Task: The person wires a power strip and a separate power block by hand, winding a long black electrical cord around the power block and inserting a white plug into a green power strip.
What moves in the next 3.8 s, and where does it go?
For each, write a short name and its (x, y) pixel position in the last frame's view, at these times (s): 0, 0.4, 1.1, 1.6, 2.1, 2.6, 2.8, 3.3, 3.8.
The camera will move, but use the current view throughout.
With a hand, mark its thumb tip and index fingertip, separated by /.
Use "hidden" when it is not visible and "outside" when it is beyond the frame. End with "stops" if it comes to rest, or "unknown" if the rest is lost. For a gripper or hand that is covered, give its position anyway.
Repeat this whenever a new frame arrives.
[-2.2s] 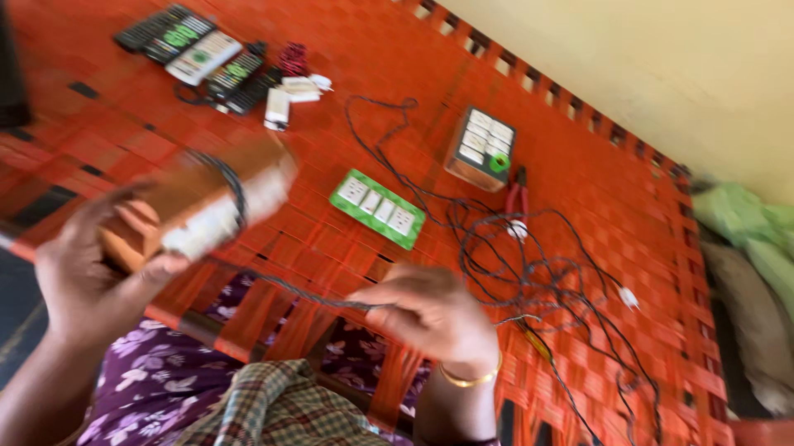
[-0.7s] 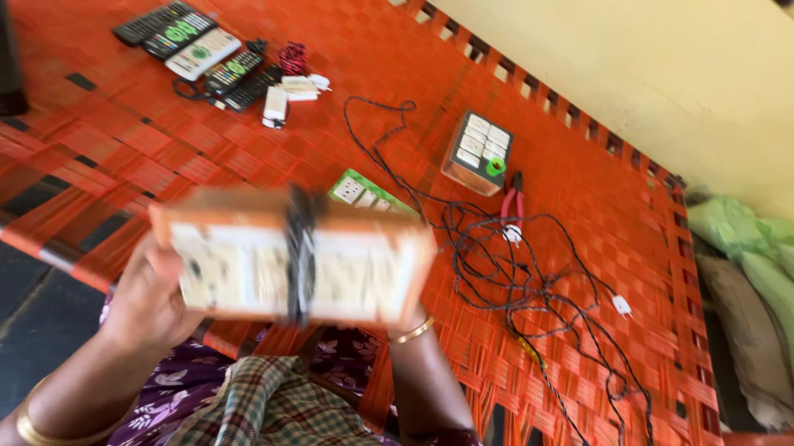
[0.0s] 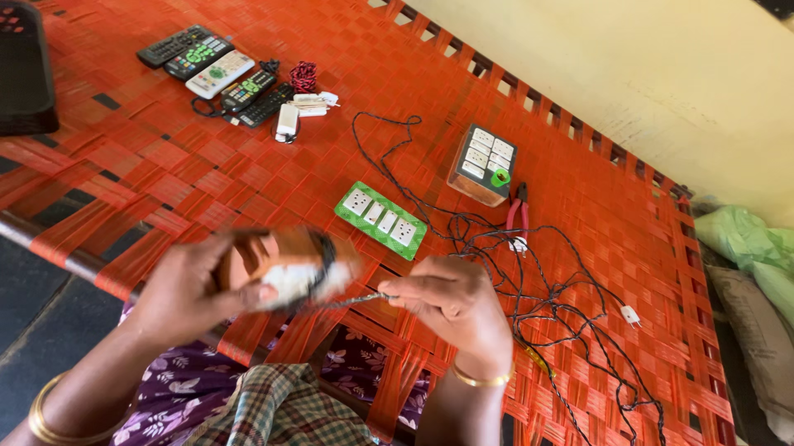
orange wooden power block with white sockets: (288, 269) (302, 297) (250, 212) (238, 277) (207, 169) (306, 341) (246, 262) (121, 148) (296, 333)
long black cord with white plug: (372, 297) (308, 291) (347, 254) (184, 276) (300, 245) (340, 315) (258, 258) (292, 264) (338, 332)
left hand: (262, 289)/(252, 223) (188, 296)/(256, 241) (227, 246)/(185, 175) (185, 296)/(196, 245) (201, 279)/(185, 224) (197, 306)/(241, 263) (145, 290)/(208, 251) (94, 230)/(76, 197) (211, 324)/(249, 269)
right hand: (395, 297)/(385, 283) (331, 270)/(327, 254) (364, 262)/(364, 247) (313, 280)/(316, 251) (330, 292)/(324, 269) (355, 260)/(362, 238) (312, 262)/(314, 243) (334, 307)/(331, 295) (406, 243)/(405, 231)

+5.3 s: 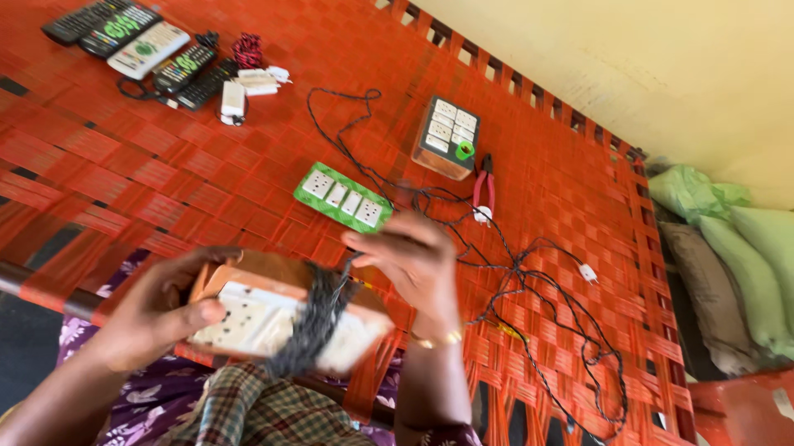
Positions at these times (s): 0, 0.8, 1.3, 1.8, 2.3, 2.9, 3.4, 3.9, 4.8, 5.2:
orange wooden power block with white sockets: (288, 315) outside (204, 265) (198, 249) (10, 109) (165, 177) (243, 326) (134, 135) (215, 217) (235, 239)
long black cord with white plug: (320, 316) (29, 155) (244, 265) (215, 245) (50, 92) (202, 172) (280, 329) (139, 171) (241, 206) (254, 228)
left hand: (216, 311)/(239, 260) outside (135, 286)/(132, 233) (21, 278)/(139, 212) outside (130, 214)/(83, 170) (210, 362)/(247, 298) (111, 257)/(98, 206) (127, 284)/(145, 255) (150, 270)/(166, 242)
right hand: (356, 253)/(354, 236) (246, 320)/(243, 323) (373, 267)/(356, 257) (273, 259)/(264, 251) (276, 291)/(269, 266) (325, 349)/(329, 328) (318, 263)/(302, 248) (309, 273)/(301, 256) (276, 310)/(275, 282) (256, 345)/(262, 284)

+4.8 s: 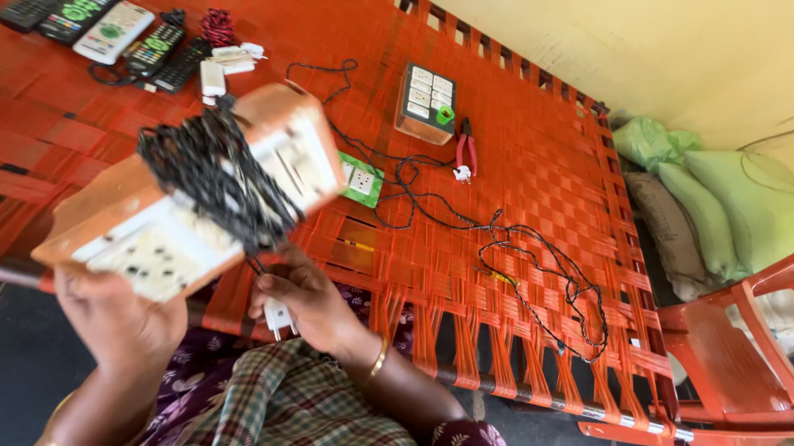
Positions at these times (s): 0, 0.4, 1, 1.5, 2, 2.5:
orange wooden power block with white sockets: (198, 196) (222, 218) (265, 245) (328, 208) (514, 165) (513, 180)
long black cord with white plug: (223, 183) (242, 205) (281, 221) (348, 190) (521, 160) (516, 175)
left hand: (116, 271)/(127, 240) (138, 255)/(147, 225) (207, 247)/(217, 248) (279, 198)/(294, 199) (271, 236)/(258, 202) (262, 262)/(257, 236)
right hand: (269, 285)/(265, 258) (259, 321)/(257, 261) (273, 259)/(280, 239) (336, 234)/(331, 215) (498, 176)/(512, 151) (484, 196)/(486, 167)

